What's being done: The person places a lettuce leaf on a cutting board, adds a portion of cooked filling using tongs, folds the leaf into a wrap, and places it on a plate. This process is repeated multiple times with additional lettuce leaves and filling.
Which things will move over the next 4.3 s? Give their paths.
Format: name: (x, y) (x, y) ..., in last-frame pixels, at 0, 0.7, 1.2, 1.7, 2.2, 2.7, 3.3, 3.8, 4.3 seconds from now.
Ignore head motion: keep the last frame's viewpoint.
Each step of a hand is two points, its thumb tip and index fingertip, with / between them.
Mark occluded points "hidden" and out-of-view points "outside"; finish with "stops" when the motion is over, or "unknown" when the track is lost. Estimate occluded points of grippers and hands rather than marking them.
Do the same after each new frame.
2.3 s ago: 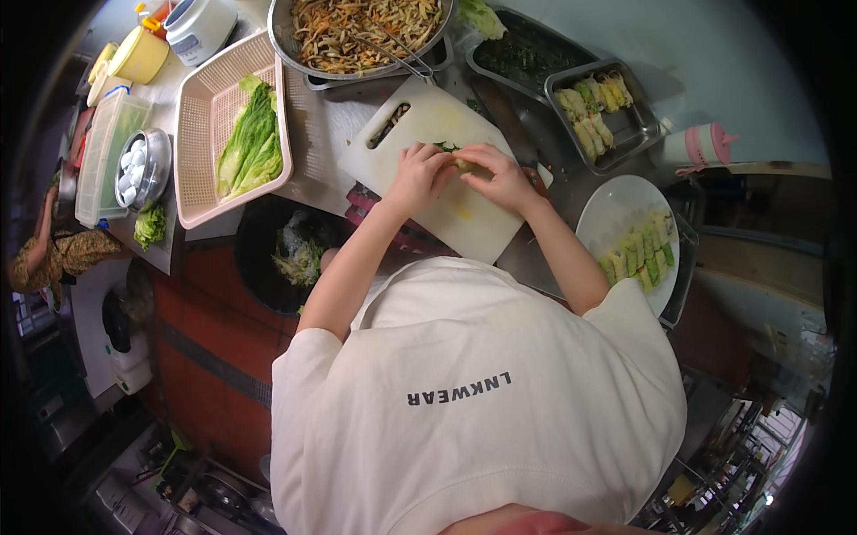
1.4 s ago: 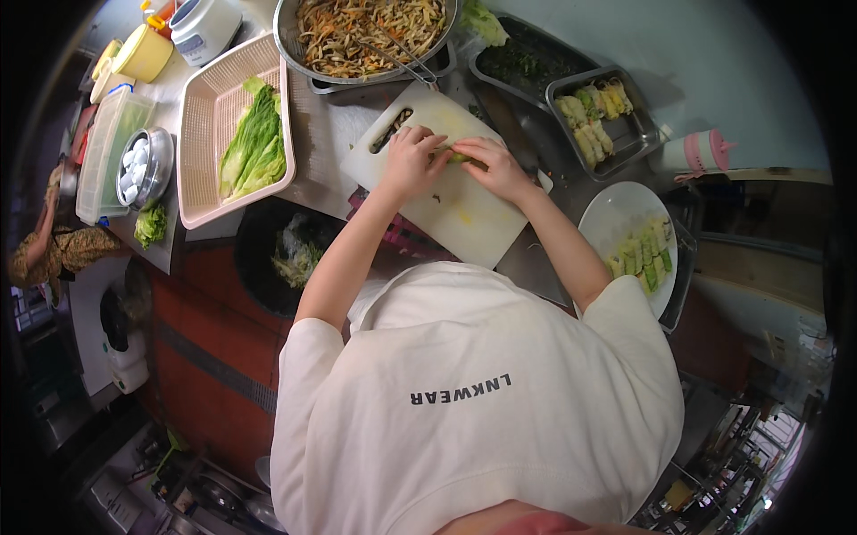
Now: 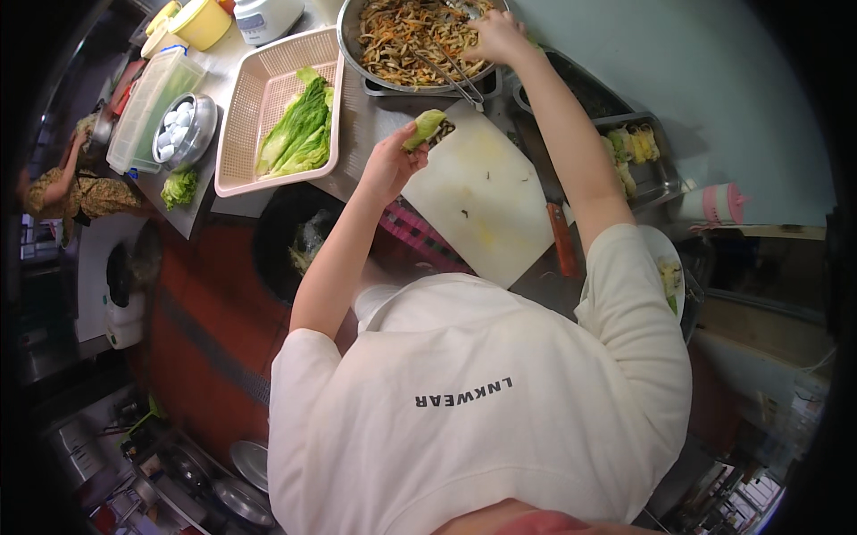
rolled green lettuce wrap: (423, 128) (391, 119) (426, 140) (648, 245) (676, 302) (680, 303) (680, 303) hidden hidden
left hand: (409, 130)/(424, 132) (376, 117)/(388, 120) (421, 149)/(422, 137) (472, 184)/(467, 160) (464, 183)/(461, 169) (465, 195)/(480, 176) (435, 185)/(441, 176) (416, 204)/(420, 199) (287, 170)/(284, 159)
right hand: (462, 32)/(463, 14) (444, 65)/(440, 59) (438, 152)/(418, 136) (647, 249)/(645, 237) (680, 302)/(680, 301) (701, 298)/(703, 295) (499, 217)/(497, 202) (456, 191)/(454, 186) (445, 121)/(442, 116)

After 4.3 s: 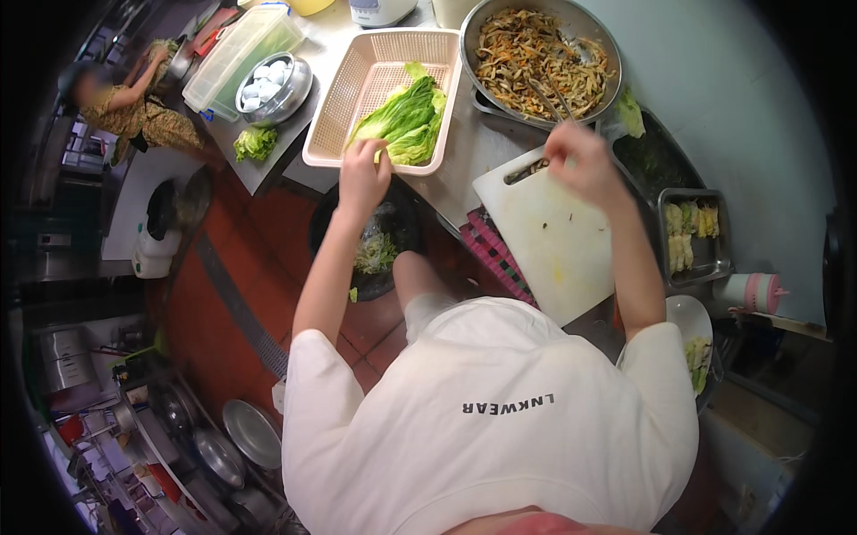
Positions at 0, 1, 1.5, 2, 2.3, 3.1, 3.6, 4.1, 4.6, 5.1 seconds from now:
large pale green lettuce leaf: hidden hidden (392, 130) (375, 102) (376, 82) (416, 126) (453, 80) (548, 206) (556, 213) (553, 234)
left hand: (386, 154)/(384, 142) (381, 101)/(381, 105) (376, 143)/(376, 118) (369, 85)/(366, 84) (368, 58)/(372, 65) (408, 124)/(401, 118) (381, 102)/(351, 86) (521, 205)/(535, 200) (515, 242)/(546, 236) (511, 246)/(516, 227)
right hand: (555, 157)/(554, 152) (622, 202)/(613, 197) (604, 213)/(596, 208) (607, 215)/(599, 211) (555, 176)/(548, 167) (433, 99)/(417, 106) (457, 46)/(444, 48) (580, 215)/(555, 191) (598, 259)/(580, 241) (615, 293)/(628, 261)

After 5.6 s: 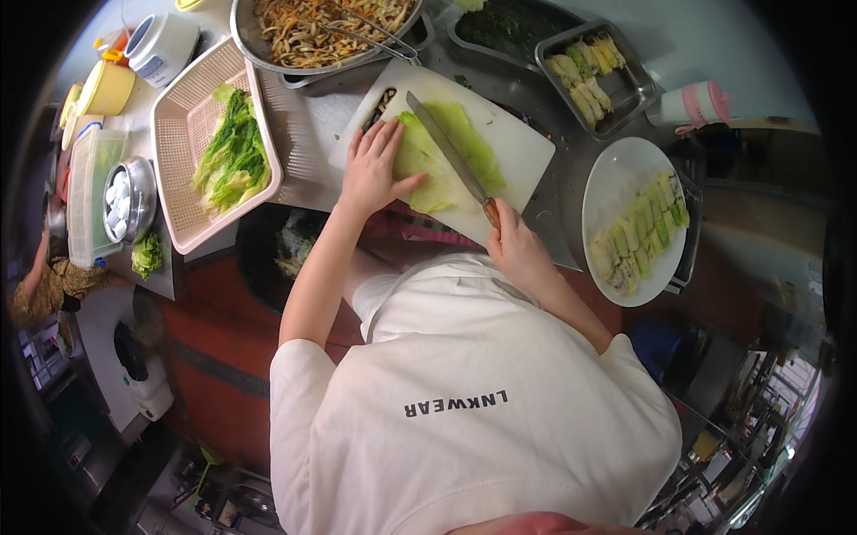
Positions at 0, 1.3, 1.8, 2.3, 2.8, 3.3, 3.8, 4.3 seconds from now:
kitchen knife with wooden handle: (469, 178) (486, 118) stops
metal tongs: (375, 35) (375, 35) (375, 35) (374, 3) (378, 17) (385, 1) (459, 135) (478, 147)
left hand: (421, 173)/(400, 123) (391, 142)/(376, 120) (396, 147)/(386, 129) (410, 145)/(395, 122) (419, 158)/(398, 167) (411, 171)/(383, 130) (416, 185)/(391, 154) (414, 188)/(406, 169)
right hand: (494, 231)/(500, 201) (507, 156)/(502, 127) (419, 122)/(402, 139) (401, 6)/outside (407, 13)/(392, 6) (421, 5)/outside (501, 125)/(474, 114) (518, 142)/(484, 122)

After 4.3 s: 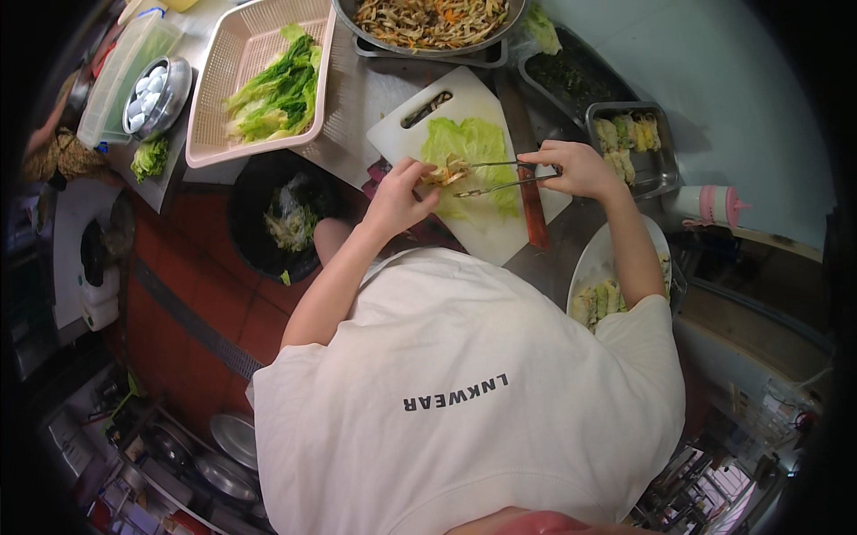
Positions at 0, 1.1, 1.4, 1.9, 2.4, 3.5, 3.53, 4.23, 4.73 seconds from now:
metal tongs: (506, 177) (493, 58) (499, 164) (507, 162) (510, 25) (479, 18) (478, 19) (488, 17) (474, 34)
left hand: (435, 192)/(434, 172) (428, 185)/(414, 148) (442, 191)/(436, 155) (449, 185)/(445, 157) (441, 175)/(441, 163) (432, 175)/(426, 142) (432, 176)/(426, 143) (426, 181)/(421, 151) (428, 185)/(421, 156)
right hand: (543, 185)/(521, 156) (535, 74)/(519, 54) (539, 171)/(516, 150) (558, 173)/(535, 147) (530, 42)/(532, 29) (505, 31)/(500, 19) (500, 33)/(495, 20) (514, 29)/(513, 19) (491, 47)/(493, 30)

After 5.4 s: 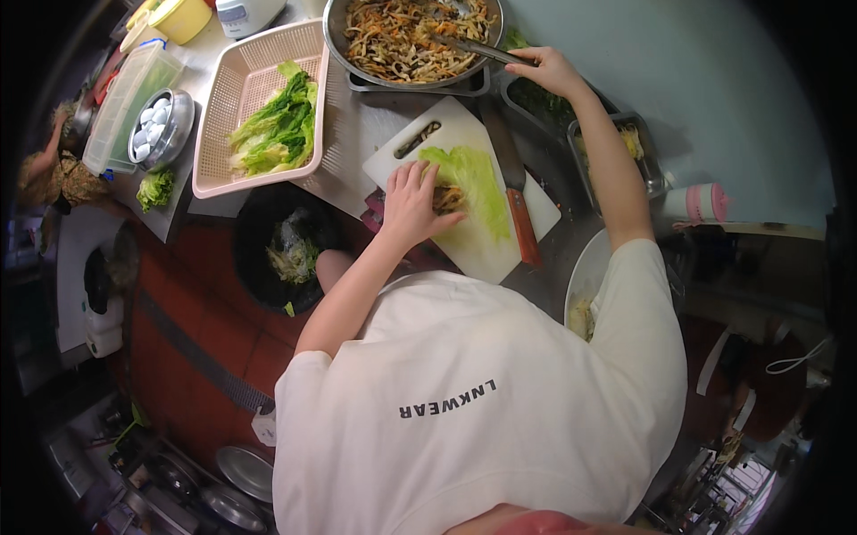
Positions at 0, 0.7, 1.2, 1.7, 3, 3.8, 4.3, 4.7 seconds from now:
large pale green lettuce leaf: (463, 194) (463, 194) (463, 194) (463, 194) (463, 194) (463, 194) (448, 183) (443, 175)
metal tongs: (485, 51) (546, 108) (529, 190) (544, 186) (475, 62) stops
left hand: (454, 208)/(437, 168) (443, 213)/(431, 175) (465, 205)/(466, 192) (466, 207)/(469, 192) (436, 214)/(427, 184) (431, 216)/(429, 197) (443, 217)/(438, 199) (433, 181)/(427, 171)
right hand: (505, 70)/(506, 57) (565, 128)/(561, 110) (554, 202)/(544, 178) (575, 200)/(566, 182) (507, 207)/(505, 194) (499, 225)/(503, 210) (464, 205)/(460, 196) (456, 203)/(445, 184)

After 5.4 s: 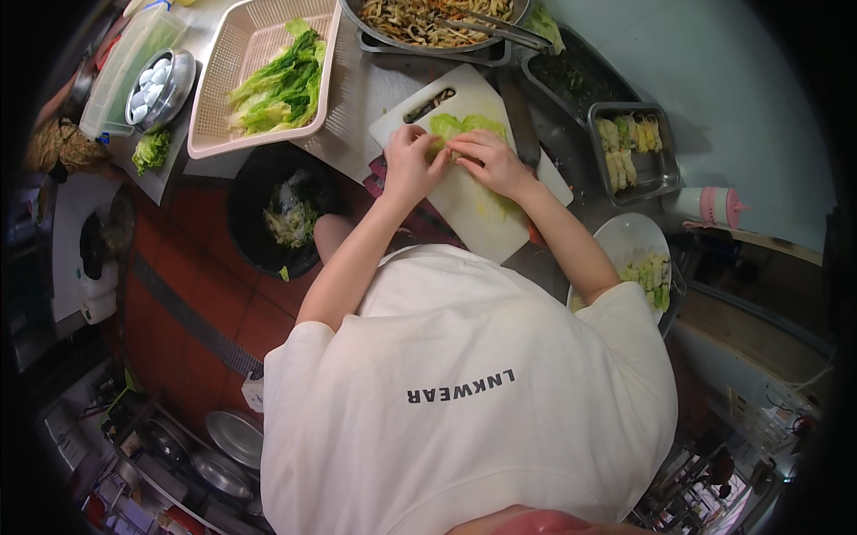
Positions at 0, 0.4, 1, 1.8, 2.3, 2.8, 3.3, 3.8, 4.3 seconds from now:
large pale green lettuce leaf: (453, 140) (444, 140) (461, 140) (453, 135) (451, 145) (454, 138) (438, 123) (459, 150) (635, 282)
left hand: (442, 150)/(436, 134) (431, 154)/(433, 161) (445, 155)/(451, 146) (446, 145)/(445, 128) (448, 165)/(448, 148) (446, 159)/(450, 142) (433, 132)/(433, 110) (457, 167)/(463, 142) (466, 167)/(478, 142)
right hand: (459, 162)/(450, 145) (456, 157)/(448, 143) (463, 161)/(459, 141) (463, 154)/(453, 133) (461, 160)/(453, 143) (462, 147)/(454, 129) (451, 138)/(443, 116) (470, 161)/(466, 142) (635, 281)/(634, 277)

